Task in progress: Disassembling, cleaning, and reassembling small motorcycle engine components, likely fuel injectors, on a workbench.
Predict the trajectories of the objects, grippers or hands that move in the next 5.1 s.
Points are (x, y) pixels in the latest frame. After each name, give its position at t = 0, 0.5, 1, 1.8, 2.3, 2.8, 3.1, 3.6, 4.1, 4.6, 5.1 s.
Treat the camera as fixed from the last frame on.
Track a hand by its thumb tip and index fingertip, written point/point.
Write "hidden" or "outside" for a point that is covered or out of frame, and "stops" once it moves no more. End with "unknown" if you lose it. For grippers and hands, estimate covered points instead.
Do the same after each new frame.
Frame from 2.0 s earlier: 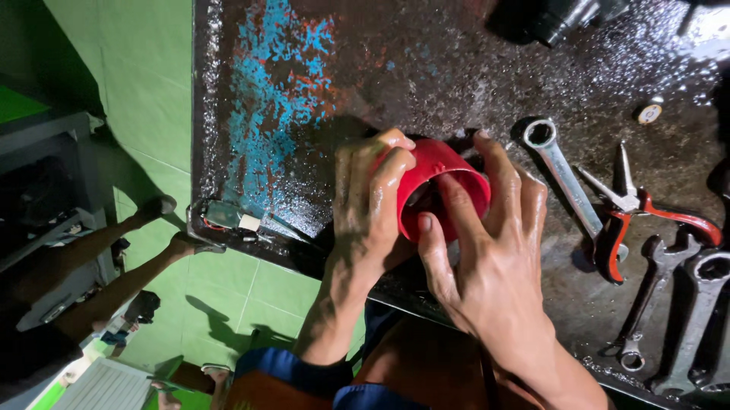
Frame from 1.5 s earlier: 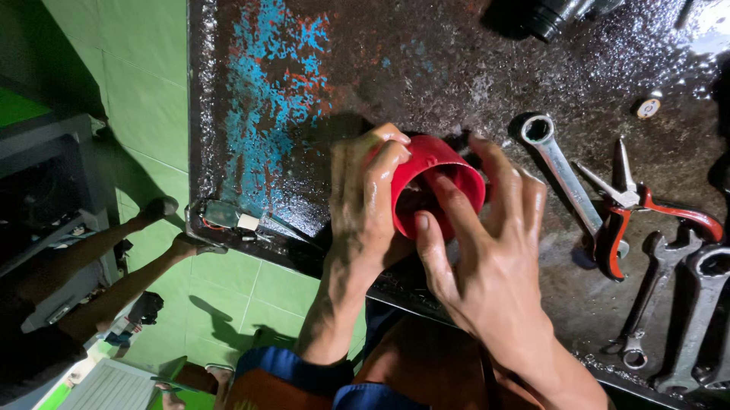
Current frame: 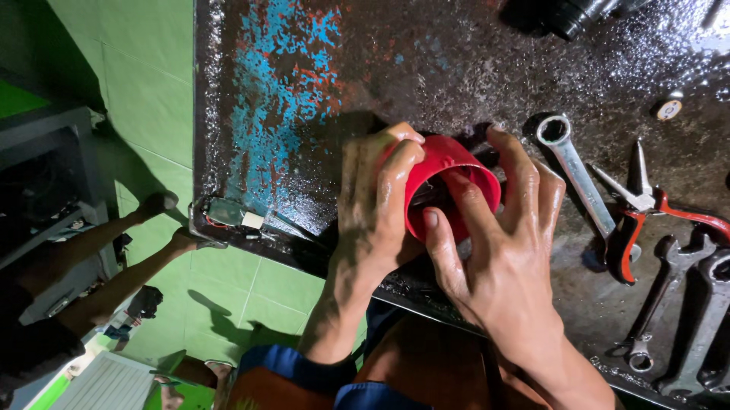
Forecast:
right hand: (434, 210)/(449, 178) (434, 209)/(452, 180) (437, 211)/(447, 181) (440, 215)/(451, 183) (442, 218)/(453, 181) (439, 219)/(462, 181) (439, 220)/(442, 185) (437, 220)/(459, 180) (439, 224)/(448, 186) (452, 218)/(453, 168) (444, 234)/(448, 194)

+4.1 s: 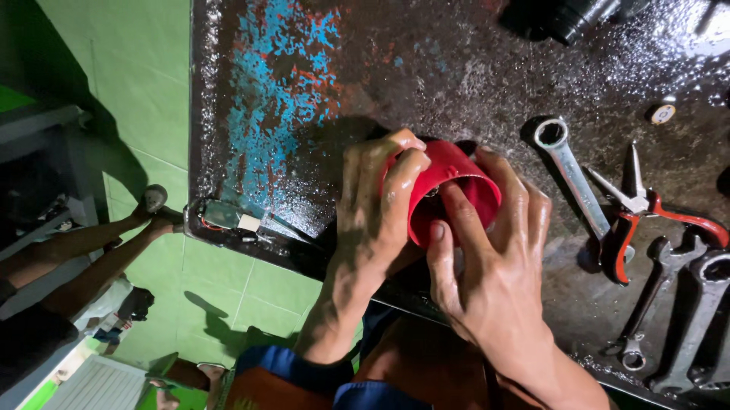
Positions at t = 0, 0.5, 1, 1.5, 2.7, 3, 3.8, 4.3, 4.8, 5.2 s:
left hand: (415, 161)/(424, 153) (421, 162)/(429, 157) (420, 162)/(429, 156) (420, 176)/(431, 162) (419, 166)/(437, 161) (423, 166)/(441, 164) (418, 164)/(437, 158) (420, 168)/(436, 160) stops
right hand: (440, 224)/(449, 185) (452, 218)/(454, 168) (445, 234)/(448, 194) (439, 226)/(456, 191) (473, 186)/(462, 173) (480, 184)/(461, 163) (469, 198)/(462, 188) (465, 208)/(467, 194) (449, 208)/(456, 202) (439, 218)/(442, 202)

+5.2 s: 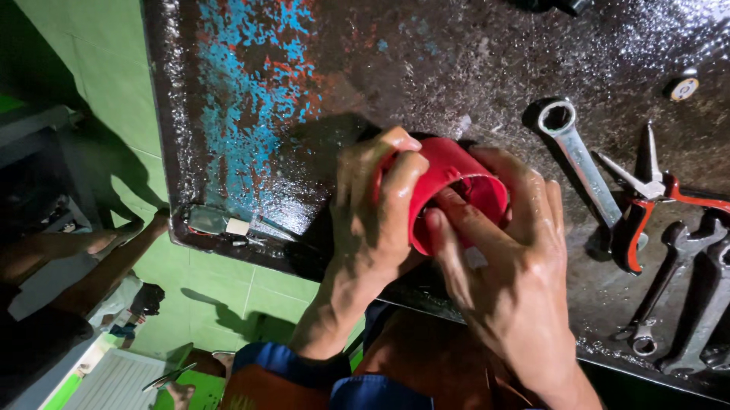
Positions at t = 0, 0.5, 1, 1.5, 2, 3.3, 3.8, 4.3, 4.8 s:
left hand: (410, 172)/(421, 159) (408, 171)/(413, 155) (409, 170)/(422, 158) (430, 188)/(437, 170) (423, 179)/(435, 165) (418, 172)/(428, 152) (430, 175)/(428, 150) (423, 165)/(426, 148) (423, 165)/(430, 149)
right hand: (432, 222)/(434, 204) (432, 214)/(461, 185) (431, 236)/(447, 203) (455, 244)/(462, 226) (445, 210)/(457, 162) (450, 203)/(468, 193) (453, 189)/(469, 222) (438, 208)/(434, 176) (444, 219)/(441, 194)

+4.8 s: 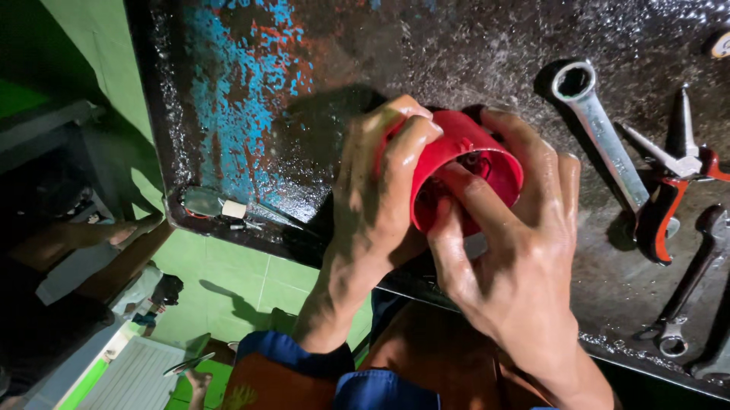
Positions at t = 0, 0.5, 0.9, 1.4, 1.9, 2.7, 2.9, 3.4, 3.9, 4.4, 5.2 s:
left hand: (424, 142)/(431, 124) (426, 145)/(430, 125) (429, 149)/(432, 126) (423, 150)/(429, 129) (436, 165)/(442, 133) (433, 151)/(444, 132) (438, 156)/(443, 129) (439, 167)/(446, 133) (442, 170)/(443, 130) (446, 167)/(447, 126) (440, 152)/(448, 123)
right hand: (447, 202)/(444, 175) (450, 198)/(452, 152) (454, 200)/(461, 163) (434, 202)/(443, 171) (447, 198)/(477, 172) (461, 194)/(452, 182) (442, 197)/(458, 166) (440, 204)/(454, 182) (443, 209)/(457, 196) (462, 169)/(480, 177) (464, 213)/(465, 176)

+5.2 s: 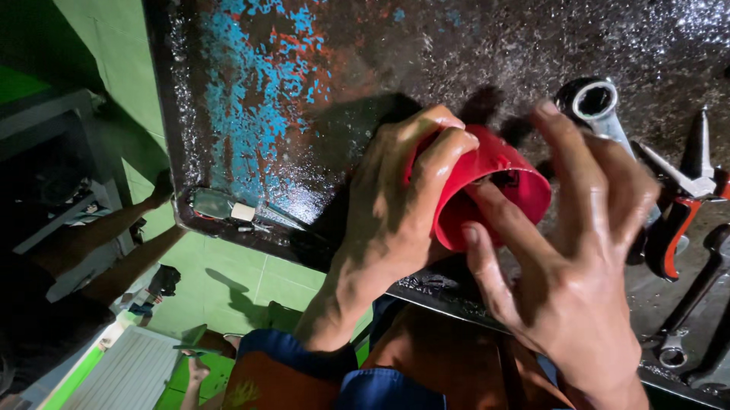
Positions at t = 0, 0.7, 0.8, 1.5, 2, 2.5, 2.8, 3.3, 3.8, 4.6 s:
red plastic cup: (485, 186) (480, 190) (481, 191) (483, 192) (464, 189) (459, 186) (466, 194) (472, 197) (476, 202) (479, 200)
left hand: (454, 164)/(466, 137) (469, 178)/(463, 136) (477, 182)/(462, 137) (475, 187)/(465, 140) (458, 176)/(439, 146) (431, 160)/(435, 143) (423, 165)/(438, 146) (455, 190)/(443, 130) (438, 164)/(434, 138) (449, 185)/(438, 142)
right hand: (478, 227)/(479, 189) (497, 232)/(495, 206) (497, 235)/(486, 209) (484, 214)/(522, 197) (568, 231)/(599, 191) (465, 244)/(479, 196) (455, 255)/(452, 217) (488, 230)/(486, 180) (489, 246)/(494, 182) (462, 259)/(456, 205)

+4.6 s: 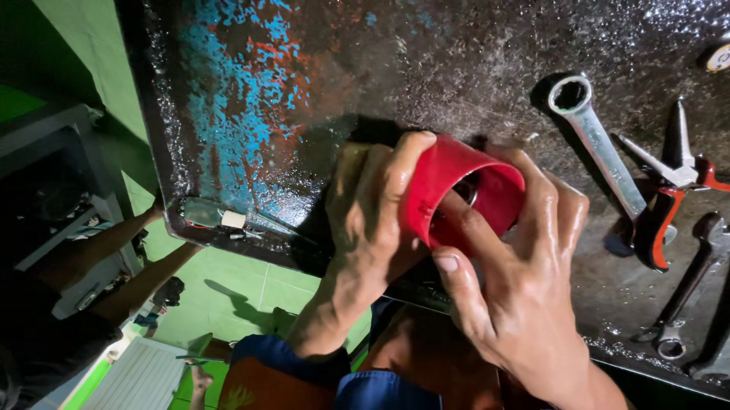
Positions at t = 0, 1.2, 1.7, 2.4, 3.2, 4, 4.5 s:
tiny metal injector part: hidden hidden hidden hidden hidden (507, 231) (525, 229)
left hand: (432, 179)/(419, 136) (431, 169)/(425, 138) (430, 170)/(430, 138) (431, 171)/(432, 139) (437, 176)/(429, 137) (469, 182)/(437, 138) (479, 192)/(433, 138)
right hand: (446, 252)/(441, 199) (448, 246)/(439, 210) (456, 238)/(472, 186) (450, 254)/(447, 221) (462, 187)/(476, 180) (517, 230)/(531, 221) (539, 231)/(538, 213)

